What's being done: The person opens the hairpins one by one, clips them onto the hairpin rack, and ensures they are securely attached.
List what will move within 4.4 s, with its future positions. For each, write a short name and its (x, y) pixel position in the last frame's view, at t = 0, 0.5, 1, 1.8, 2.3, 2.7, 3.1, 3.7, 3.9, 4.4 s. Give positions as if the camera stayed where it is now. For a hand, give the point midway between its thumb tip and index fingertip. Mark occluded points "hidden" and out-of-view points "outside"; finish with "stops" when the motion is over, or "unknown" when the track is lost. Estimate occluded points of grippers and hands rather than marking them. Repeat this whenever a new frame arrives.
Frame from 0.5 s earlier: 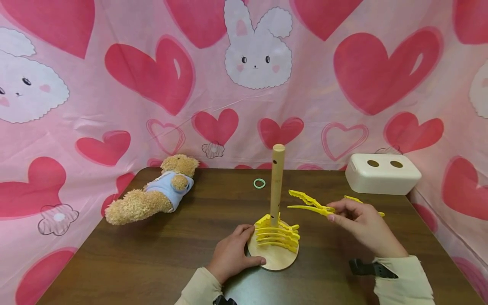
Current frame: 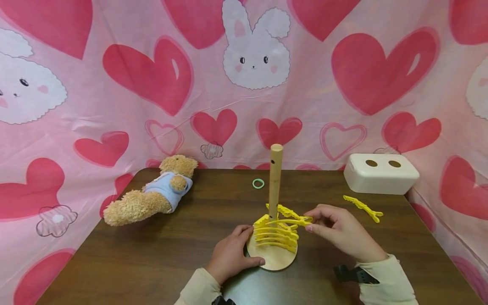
yellow hair clip: (290, 218) (278, 219) (276, 223) stops
right hand: (306, 225) (294, 228) (292, 232) (293, 232) (298, 230) (323, 214) (354, 200) (374, 205) (381, 209) (383, 213)

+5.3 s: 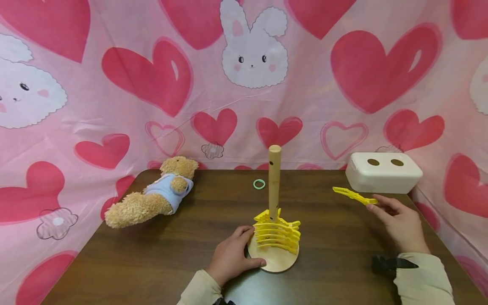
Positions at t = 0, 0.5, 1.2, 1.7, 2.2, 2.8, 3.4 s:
yellow hair clip: (355, 197) (339, 193) (314, 200) (289, 210) (276, 216) stops
right hand: (375, 201) (361, 199) (336, 205) (311, 213) (296, 220) stops

